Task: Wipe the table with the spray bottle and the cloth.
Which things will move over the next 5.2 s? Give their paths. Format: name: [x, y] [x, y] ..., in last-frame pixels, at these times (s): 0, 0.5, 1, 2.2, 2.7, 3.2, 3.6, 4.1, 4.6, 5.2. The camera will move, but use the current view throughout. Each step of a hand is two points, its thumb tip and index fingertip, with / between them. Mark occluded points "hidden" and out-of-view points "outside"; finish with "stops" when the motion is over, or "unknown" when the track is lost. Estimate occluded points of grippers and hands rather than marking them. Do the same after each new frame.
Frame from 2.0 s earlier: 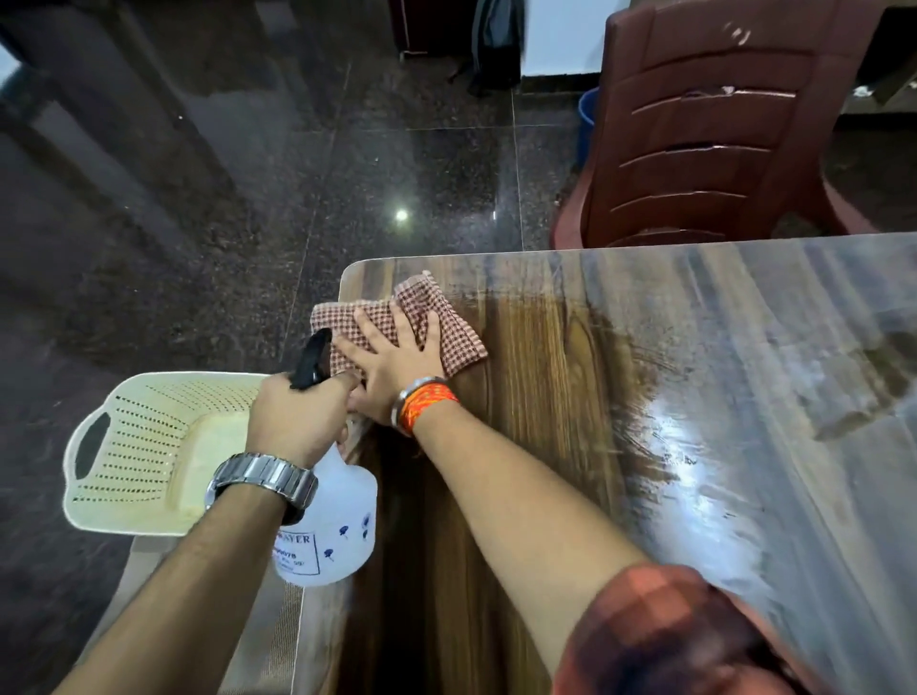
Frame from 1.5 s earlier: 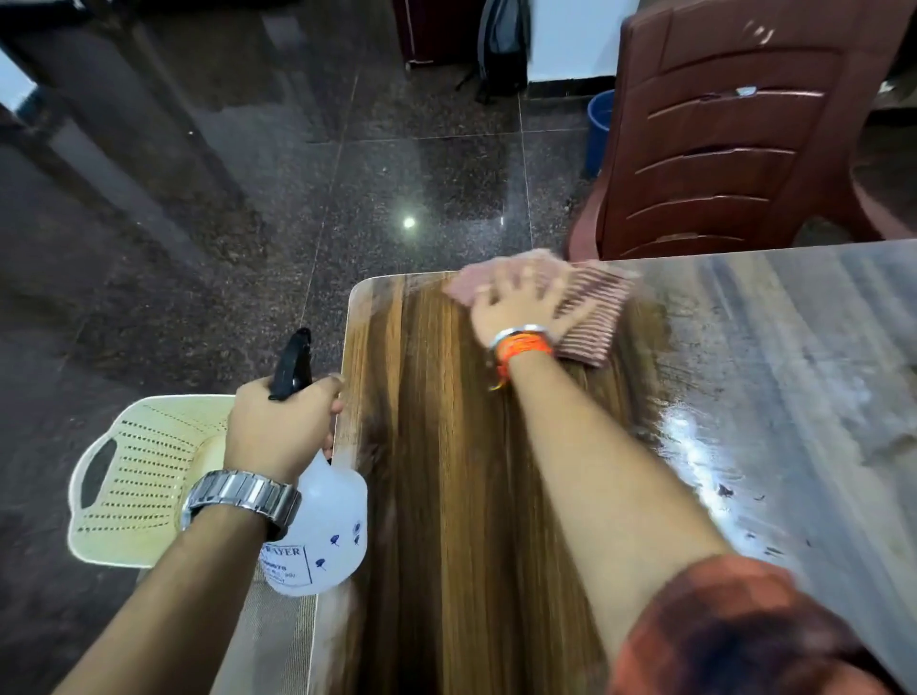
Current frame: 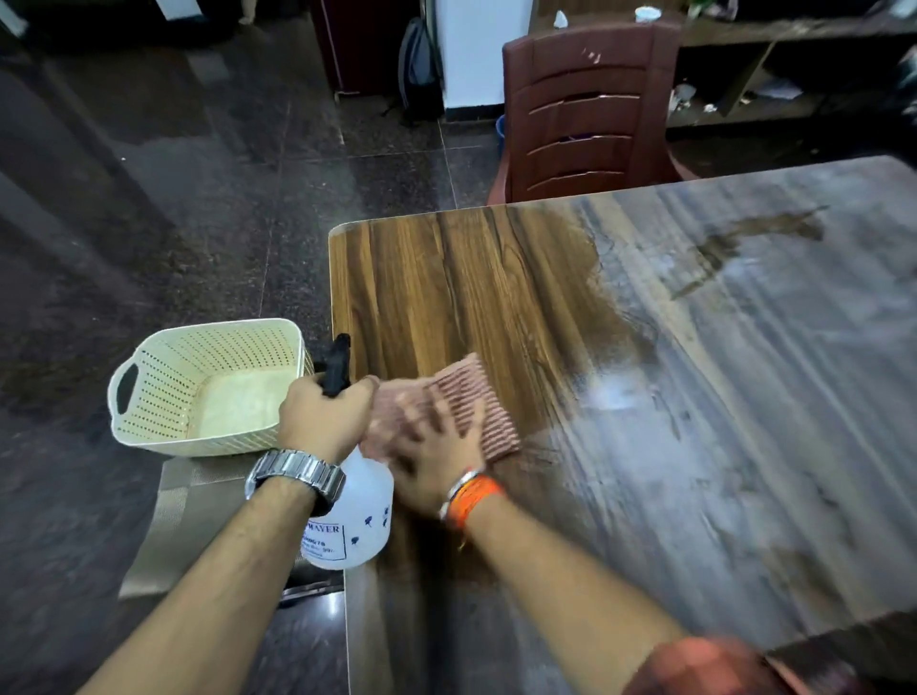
white spray bottle with black nozzle: [352, 487] outside outside [301, 632] outside [662, 625] [657, 461] [656, 385] [632, 346] [583, 333]
red and white checkered cloth: [441, 413] [570, 481] [663, 593] [430, 565] [778, 572] [767, 535] [781, 490] [768, 464] [748, 393] [734, 283]
left hand: [376, 375]/[369, 402] [358, 557]/[351, 584] [354, 631]/[349, 650] [354, 502]/[341, 527] [501, 558]/[490, 583] [724, 494]/[704, 531] [736, 388]/[710, 411] [707, 325]/[701, 335] [680, 294]/[666, 298] [619, 275]/[614, 289]
right hand: [388, 463]/[382, 422] [510, 495]/[520, 450] [604, 579]/[623, 531] [355, 645]/[349, 579] [728, 554]/[749, 514] [713, 532]/[722, 487] [728, 472]/[746, 440] [714, 445]/[740, 418] [696, 378]/[714, 353] [696, 285]/[701, 264]

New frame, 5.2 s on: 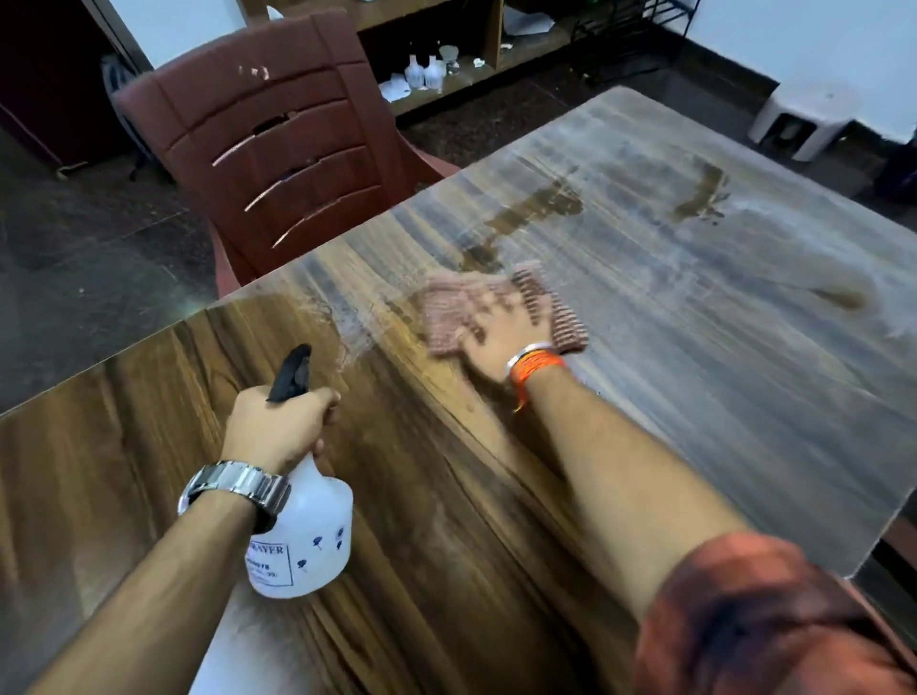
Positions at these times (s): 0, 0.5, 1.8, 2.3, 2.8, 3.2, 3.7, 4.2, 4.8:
white spray bottle with black nozzle: [305, 506] [359, 451] [435, 527] [449, 525] [496, 616] outside outside outside outside
red and white checkered cloth: [502, 310] [453, 354] [771, 521] [639, 671] [641, 568] outside outside outside outside
left hand: [332, 392]/[334, 413] [393, 347]/[385, 366] [479, 409]/[459, 422] [494, 402]/[477, 419] [549, 490]/[528, 510] outside outside outside outside
right hand: [460, 331]/[461, 296] [415, 386]/[408, 350] [701, 531]/[707, 473] outside/[577, 647] [591, 593]/[585, 530] outside/[880, 641] outside outside outside

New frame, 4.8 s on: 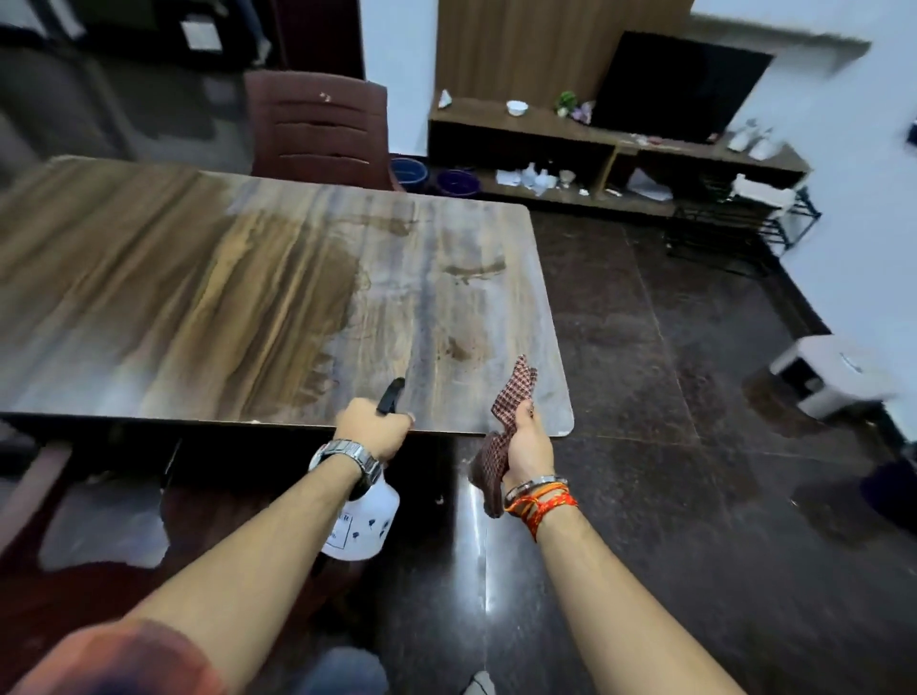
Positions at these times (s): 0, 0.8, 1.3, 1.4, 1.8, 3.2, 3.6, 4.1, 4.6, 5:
white spray bottle with black nozzle: [372, 500] [399, 457] [320, 443] [304, 441] [278, 425] [402, 386] [467, 368] [481, 343] [496, 327] [485, 335]
red and white checkered cloth: [504, 427] [538, 358] [480, 366] [436, 358] [389, 374] [458, 360] [503, 317] [486, 289] [458, 258] [402, 283]
left hand: [409, 415]/[393, 432] [438, 386]/[426, 400] [352, 369]/[340, 391] [334, 364]/[321, 392] [305, 360]/[301, 377] [403, 326]/[399, 342] [451, 310]/[441, 321] [435, 290]/[449, 310] [433, 292]/[455, 306] [414, 313]/[433, 324]
right hand: [514, 393]/[499, 392] [544, 342]/[555, 328] [441, 357]/[452, 341] [391, 359]/[400, 341] [355, 385]/[352, 367] [446, 385]/[425, 373] [491, 339]/[468, 325] [474, 310]/[453, 297] [444, 274]/[426, 264] [400, 306]/[379, 303]

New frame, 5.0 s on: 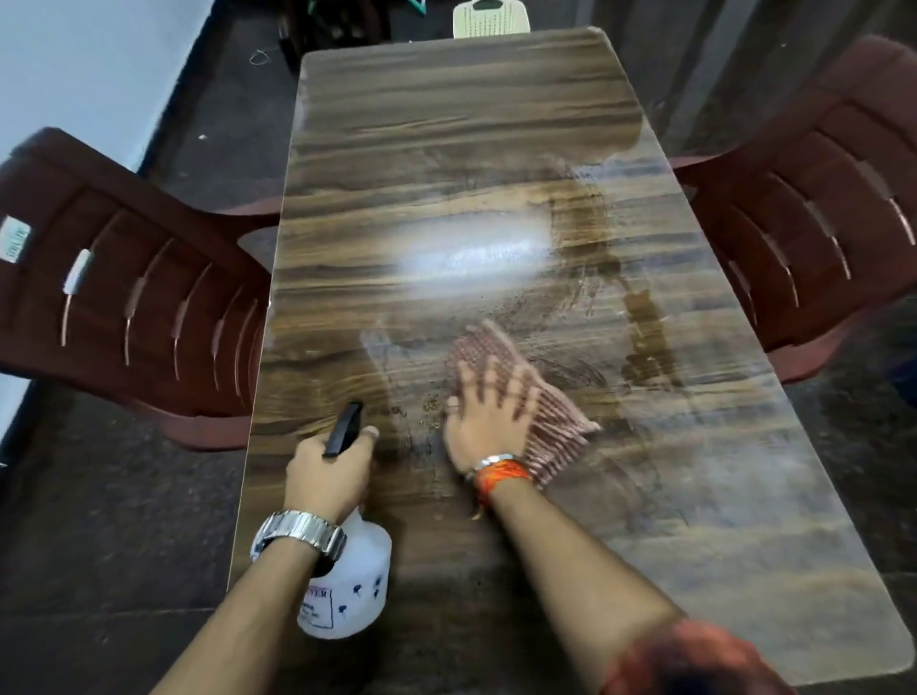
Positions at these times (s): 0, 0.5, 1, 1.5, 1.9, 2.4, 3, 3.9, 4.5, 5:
white spray bottle with black nozzle: [350, 556] [345, 497] [349, 509] [348, 564] [352, 647] outside outside outside outside outside
red and white checkered cloth: [513, 401] [565, 312] [498, 340] [569, 360] [559, 435] [601, 565] [323, 681] [579, 567] [651, 588] [843, 582]
left hand: [371, 425]/[367, 459] [366, 392]/[360, 418] [364, 404]/[359, 428] [363, 448]/[364, 470] [361, 514]/[364, 535] [304, 651]/[305, 671] outside [305, 655]/[289, 678] [586, 575]/[558, 606] [734, 567]/[707, 595]
right hand: [453, 408]/[465, 378] [509, 305]/[521, 278] [443, 346]/[447, 315] [511, 358]/[518, 326] [495, 443]/[503, 404] [531, 557]/[547, 509] outside/[231, 684] [523, 571]/[526, 517] [598, 624]/[582, 568] [778, 577]/[784, 534]

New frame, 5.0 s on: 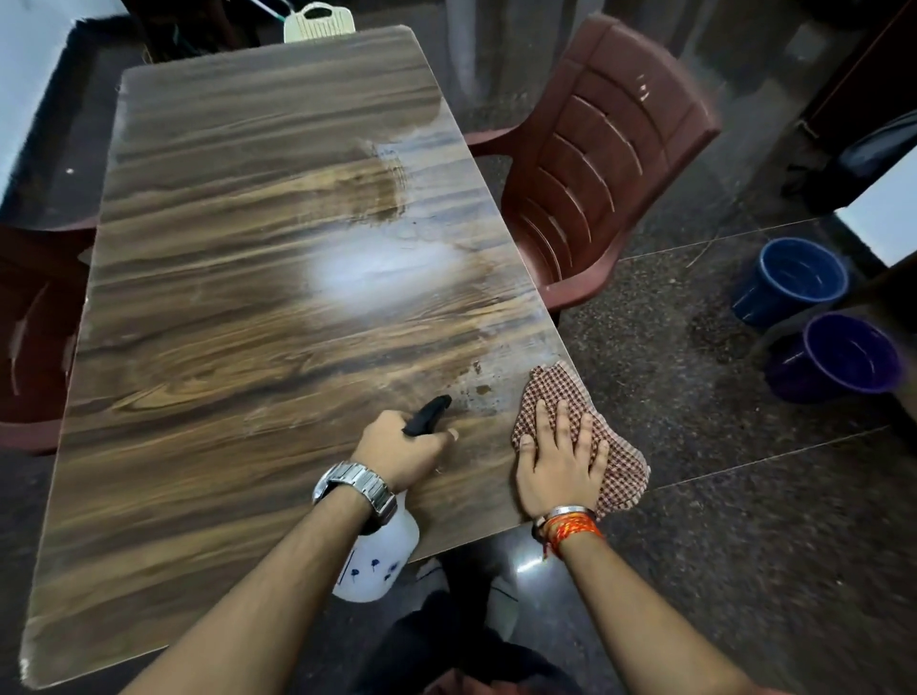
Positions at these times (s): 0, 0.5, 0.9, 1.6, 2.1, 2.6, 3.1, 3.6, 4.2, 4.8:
white spray bottle with black nozzle: [387, 536] [325, 514] [320, 507] [382, 471] [464, 466] [437, 456] [464, 342] [487, 244] [502, 253] [502, 307]
red and white checkered cloth: [576, 437] [406, 416] [551, 350] [511, 377] [513, 344] [501, 339] [467, 246] [437, 147] [424, 127] [479, 290]
left hand: [452, 428]/[420, 449] [366, 403]/[355, 422] [361, 402]/[348, 421] [390, 371]/[386, 395] [423, 367]/[434, 394] [392, 368]/[408, 388] [406, 272]/[426, 288] [439, 189]/[458, 204] [445, 197]/[459, 229] [442, 256]/[451, 285]
right hand: [527, 443]/[540, 413] [355, 453]/[353, 427] [508, 356]/[517, 326] [482, 416]/[459, 385] [492, 376]/[469, 352] [483, 380]/[457, 356] [446, 277]/[426, 255] [434, 168]/[418, 154] [417, 145]/[404, 132] [504, 330]/[470, 340]

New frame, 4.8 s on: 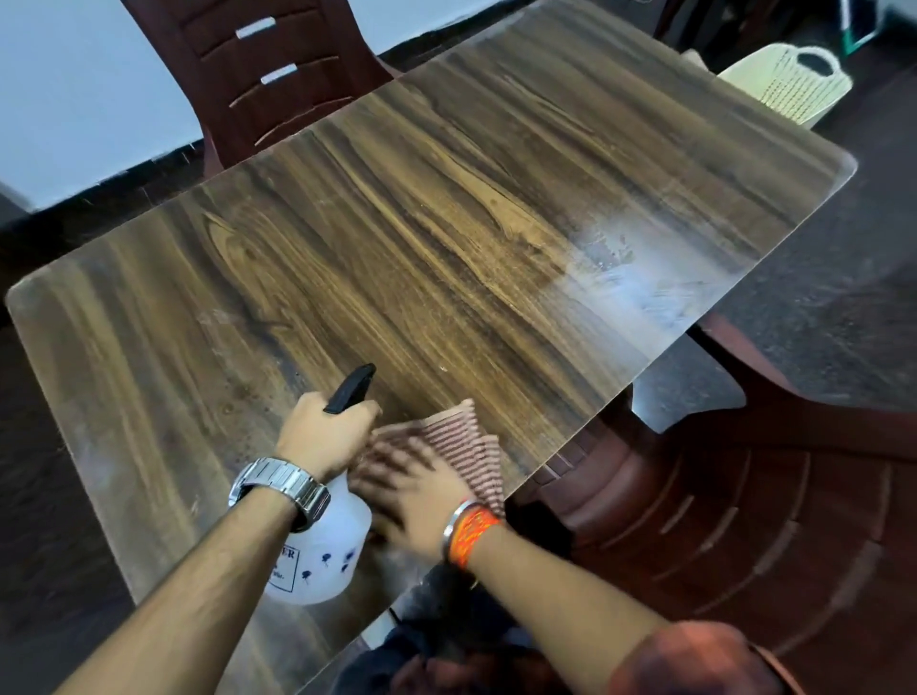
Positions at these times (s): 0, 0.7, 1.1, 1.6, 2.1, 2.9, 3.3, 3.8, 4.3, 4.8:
white spray bottle with black nozzle: [331, 519] [250, 582] [164, 619] [85, 627] [49, 636] [95, 670] outside [291, 673] [293, 659] [146, 627]
red and white checkered cloth: [436, 461] [377, 526] [328, 385] [195, 461] [229, 315] [247, 584] [349, 583] [481, 437] [449, 469] [285, 529]
left hand: [372, 411]/[364, 436] [277, 460]/[283, 482] [212, 511]/[186, 518] [103, 495]/[93, 521] [46, 512]/[37, 539] [102, 556]/[100, 574] [190, 569]/[187, 584] [306, 545]/[307, 563] [314, 526]/[321, 545] [177, 502]/[182, 516]
right hand: [377, 519]/[358, 480] [310, 616]/[296, 578] [286, 423]/[274, 388] [156, 542]/[157, 519] [177, 336]/[190, 301] outside/[177, 672] [316, 660]/[283, 623] [449, 475]/[451, 438] [407, 520]/[401, 471] [219, 620]/[190, 570]

